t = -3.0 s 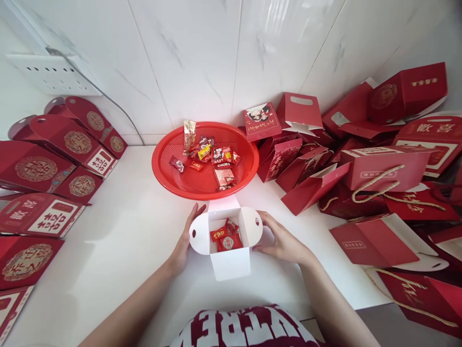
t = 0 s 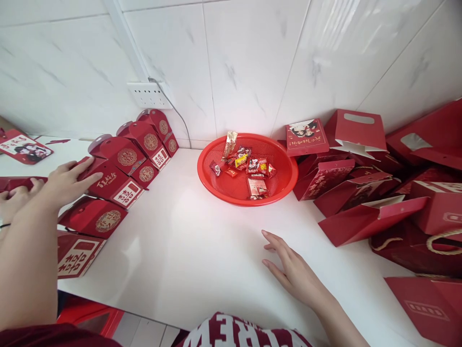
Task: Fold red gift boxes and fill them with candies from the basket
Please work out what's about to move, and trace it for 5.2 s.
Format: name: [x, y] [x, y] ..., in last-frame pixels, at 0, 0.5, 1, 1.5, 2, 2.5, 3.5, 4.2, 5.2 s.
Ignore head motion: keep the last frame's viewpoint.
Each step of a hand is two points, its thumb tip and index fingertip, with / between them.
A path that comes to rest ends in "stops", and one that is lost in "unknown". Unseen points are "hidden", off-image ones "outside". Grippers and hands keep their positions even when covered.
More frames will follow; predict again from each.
red gift box with rounded flaps: [108, 184] [112, 182] [117, 181] stops
double-happiness box with rope handles: [439, 204] [439, 204] [439, 204] [439, 204] [439, 204] [429, 191] [266, 226] [238, 242] [244, 249]
left hand: [103, 171]/[90, 159] [111, 173]/[93, 158] [174, 182]/[175, 161] [263, 263]/[280, 246] [263, 260]/[280, 245] [264, 263]/[280, 246] [215, 205]/[226, 204] [222, 223]/[227, 223] [228, 236]/[233, 241]
right hand: [268, 261]/[263, 233] [269, 261]/[262, 235] [295, 239]/[284, 224] [322, 189]/[312, 185] outside outside [346, 239]/[330, 240] [283, 266]/[273, 258] [268, 257]/[264, 256]

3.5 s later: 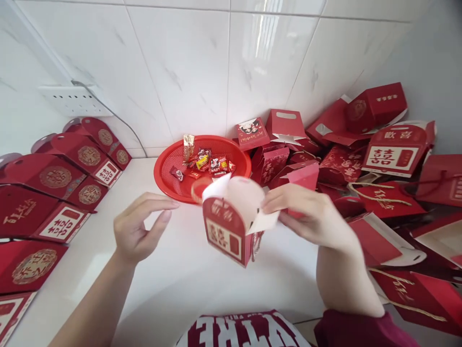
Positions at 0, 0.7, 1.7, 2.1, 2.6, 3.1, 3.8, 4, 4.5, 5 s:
double-happiness box with rope handles: [232, 222] [212, 246] [219, 251] [223, 253] [224, 248] [226, 248] [223, 234] [225, 229] [226, 238] [223, 233]
left hand: [170, 213]/[179, 209] [186, 230]/[192, 229] [195, 242]/[202, 245] [206, 284]/[210, 235] [215, 281]/[207, 220] [221, 280]/[212, 224] [223, 260]/[212, 213] [224, 253]/[216, 213] [224, 255]/[216, 217] [215, 255]/[211, 216]
right hand: [278, 212]/[267, 216] [245, 252]/[238, 248] [234, 249]/[230, 249] [231, 288]/[224, 240] [229, 286]/[224, 220] [234, 286]/[229, 218] [228, 265]/[232, 205] [230, 255]/[231, 207] [228, 260]/[231, 210] [244, 201]/[238, 186]

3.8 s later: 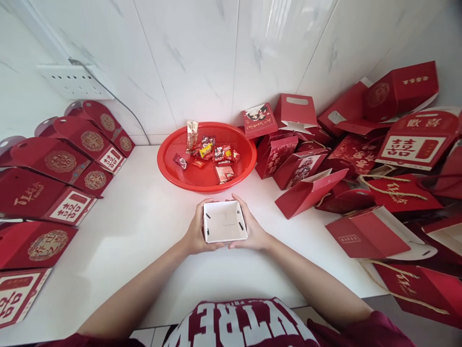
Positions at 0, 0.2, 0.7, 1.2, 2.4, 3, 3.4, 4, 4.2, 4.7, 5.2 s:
red candy packet with black label: [222, 153] [222, 153] [222, 153] [222, 153] hidden [208, 156] [214, 161] [217, 211] [218, 213] [219, 217] [219, 217]
left hand: [225, 246]/[214, 200] [226, 239]/[218, 201] [226, 241]/[218, 205] [217, 241]/[213, 204] stops
right hand: [230, 251]/[235, 193] [231, 241]/[234, 195] [229, 246]/[234, 198] [248, 189]/[242, 173] [208, 163]/[196, 156] [207, 153]/[200, 149] [213, 165]/[206, 161] [219, 218]/[216, 217] [213, 230]/[218, 236] [218, 152]/[218, 150] [219, 166]/[220, 158]

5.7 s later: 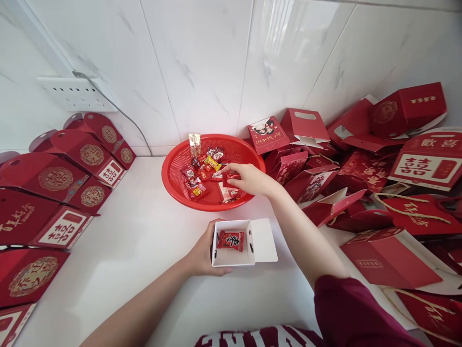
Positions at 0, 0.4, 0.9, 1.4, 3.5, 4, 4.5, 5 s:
double-happiness box with rope handles: [235, 243] [236, 246] [235, 245] [237, 244] [239, 246] [243, 253] [237, 246] [240, 255]
red candy packet with gold lettering: [227, 177] [225, 231] [225, 239] [241, 253] [241, 253] [241, 253] hidden hidden
left hand: [231, 273]/[228, 225] [232, 272]/[229, 224] [232, 273]/[229, 225] [233, 274]/[229, 224] [196, 238]/[204, 231] [220, 275]/[229, 242] [221, 250]/[212, 222] [246, 285]/[241, 244]
right hand: [230, 180]/[221, 174] [233, 229]/[223, 232] [233, 243]/[230, 244] [231, 190]/[227, 194] [382, 276]/[349, 278] [265, 290]/[258, 235] [252, 251]/[254, 236] [253, 255]/[250, 230]

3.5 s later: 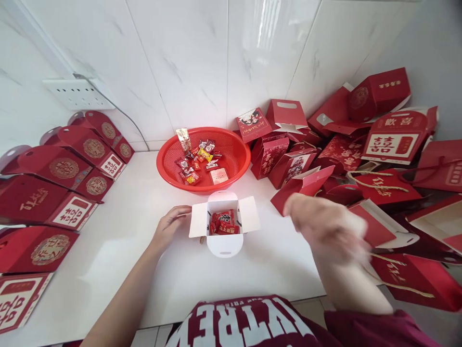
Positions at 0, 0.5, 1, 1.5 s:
left hand: [186, 215]/[193, 211] [203, 239]/[212, 215] [206, 223]/[199, 201] [226, 248]/[222, 216]
right hand: [312, 218]/[296, 226] [242, 252]/[237, 208] [232, 222]/[235, 211] [232, 225]/[232, 207]

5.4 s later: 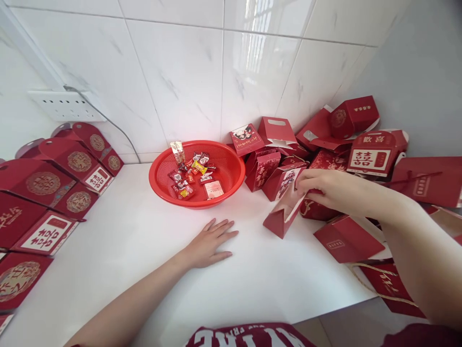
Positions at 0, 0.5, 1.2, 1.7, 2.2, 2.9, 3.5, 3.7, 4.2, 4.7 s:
tapered red box with slot handle: [285, 207] [263, 210] [270, 192] stops
red box with gold script: [373, 199] [373, 199] [362, 197] hidden hidden [330, 205] stops
dark red box with rope handles: [318, 209] [318, 209] [318, 209] [321, 196] [253, 225] [202, 247] [206, 245] [210, 246] stops
left hand: [232, 256]/[240, 233] [231, 255]/[240, 233] [231, 252]/[239, 231] [232, 253]/[240, 231] [198, 240]/[206, 242] [182, 234]/[183, 229] [191, 240]/[197, 220] [194, 243]/[196, 217] [210, 265]/[197, 218] [216, 272]/[198, 217]
right hand: [311, 190]/[302, 202] [282, 181]/[275, 192] [361, 185]/[354, 185] [344, 184]/[338, 185] unknown

